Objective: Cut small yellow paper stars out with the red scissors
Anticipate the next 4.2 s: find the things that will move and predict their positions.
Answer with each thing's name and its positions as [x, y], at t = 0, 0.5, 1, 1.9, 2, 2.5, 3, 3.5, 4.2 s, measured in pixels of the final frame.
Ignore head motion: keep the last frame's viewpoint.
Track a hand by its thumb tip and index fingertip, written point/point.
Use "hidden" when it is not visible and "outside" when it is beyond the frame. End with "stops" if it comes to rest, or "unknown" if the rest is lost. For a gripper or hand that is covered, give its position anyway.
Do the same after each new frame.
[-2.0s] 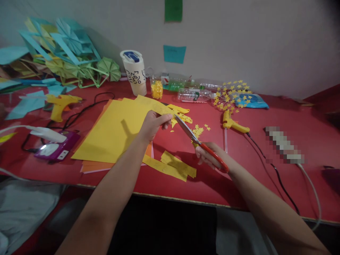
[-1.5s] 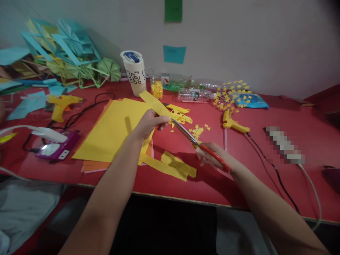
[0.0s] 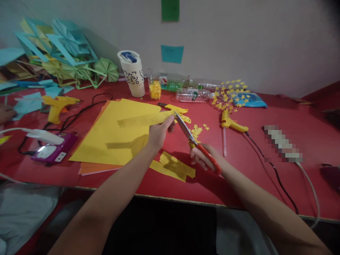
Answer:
yellow paper strip: [147, 120] [147, 120] [148, 121] [147, 115] [150, 106] [168, 94] [172, 104] [173, 106] [173, 107]
left hand: [173, 115]/[174, 123] [174, 116]/[175, 126] [174, 115]/[176, 126] [173, 115]/[173, 123] [172, 115]/[171, 122] [168, 112]/[167, 116] [170, 115]/[171, 111] stops

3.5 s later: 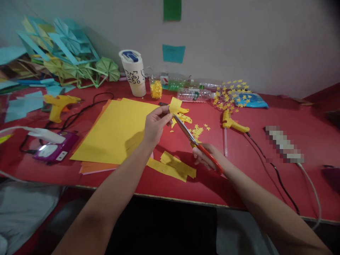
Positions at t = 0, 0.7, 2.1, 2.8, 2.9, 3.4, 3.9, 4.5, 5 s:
left hand: [172, 115]/[174, 110] [171, 115]/[172, 110] [171, 115]/[168, 115] [172, 115]/[168, 116] [172, 115]/[168, 116] [172, 116]/[169, 117] [171, 116]/[167, 117] [170, 113]/[167, 115] [175, 115]/[174, 120]

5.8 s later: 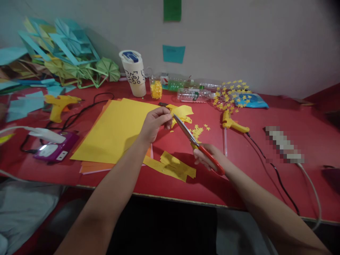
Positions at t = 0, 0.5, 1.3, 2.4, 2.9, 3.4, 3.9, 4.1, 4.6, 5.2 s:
red-handled scissors: [197, 144] [196, 143] [196, 144] [196, 144] [196, 144] [196, 144] [196, 144] [196, 145] [196, 145] [205, 134]
yellow paper strip: [182, 111] [183, 113] [191, 118] [201, 106] [187, 102] hidden hidden hidden hidden hidden
small yellow paper star: hidden hidden hidden hidden hidden [174, 116] [174, 115] [175, 116] [174, 116] [189, 143]
left hand: [171, 116]/[169, 119] [171, 115]/[170, 119] [171, 115]/[169, 120] [171, 116]/[170, 121] [174, 118]/[172, 124] [175, 118]/[172, 126] [175, 118]/[172, 125] [175, 119]/[172, 125] [175, 119]/[172, 126] [187, 145]/[180, 147]
right hand: [187, 152]/[199, 157] [187, 151]/[198, 156] [187, 151]/[198, 158] [186, 152]/[197, 157] [188, 152]/[197, 157] [189, 150]/[196, 159] [188, 151]/[196, 160] [187, 151]/[196, 160] [186, 151]/[197, 159] [193, 144]/[195, 144]

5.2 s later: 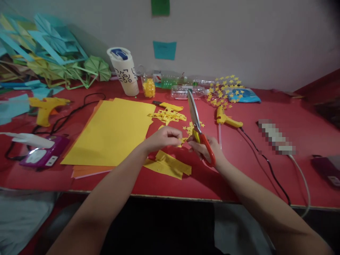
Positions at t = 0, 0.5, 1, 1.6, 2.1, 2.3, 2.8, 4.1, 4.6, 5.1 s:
red-handled scissors: [199, 131] [197, 136] [197, 135] [202, 126] [195, 131] [191, 136] [206, 128] [191, 140] stops
yellow paper strip: hidden [165, 132] [165, 132] [171, 142] [176, 151] [175, 154] [192, 132] [167, 123] stops
left hand: [181, 143]/[174, 146] [183, 147]/[180, 150] [184, 145]/[183, 150] [186, 135]/[180, 142] [186, 140]/[173, 141] [185, 137]/[175, 138] [192, 140]/[184, 143] [167, 115]/[165, 121] [167, 114]/[165, 119] [168, 114]/[168, 118]
right hand: [187, 142]/[189, 142] [186, 147]/[190, 147] [186, 144]/[191, 145] [190, 136]/[192, 138] [183, 144]/[185, 141] [181, 147]/[186, 145] [192, 136]/[197, 144] [182, 148]/[192, 154] stops

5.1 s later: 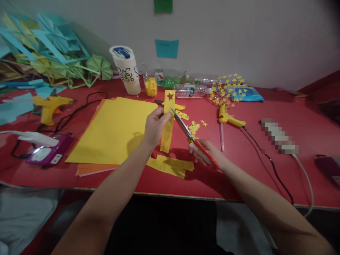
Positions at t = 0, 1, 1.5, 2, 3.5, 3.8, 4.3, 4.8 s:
yellow paper strip: [168, 123] [168, 123] [168, 122] [177, 125] [184, 126] [180, 126] [165, 113] [162, 116]
left hand: [170, 113]/[171, 117] [170, 113]/[170, 118] [167, 111]/[163, 119] [168, 113]/[167, 118] [172, 115]/[170, 122] [170, 114]/[166, 121] [165, 109]/[162, 111] [166, 112]/[164, 114]

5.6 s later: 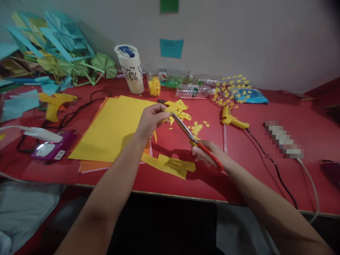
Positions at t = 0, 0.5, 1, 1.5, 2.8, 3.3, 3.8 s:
yellow paper strip: [164, 116] [164, 116] [164, 116] [163, 117] [173, 124] stops
left hand: [170, 114]/[167, 115] [169, 115]/[167, 115] [169, 115]/[166, 115] [169, 115]/[166, 116] [174, 114]/[169, 121] stops

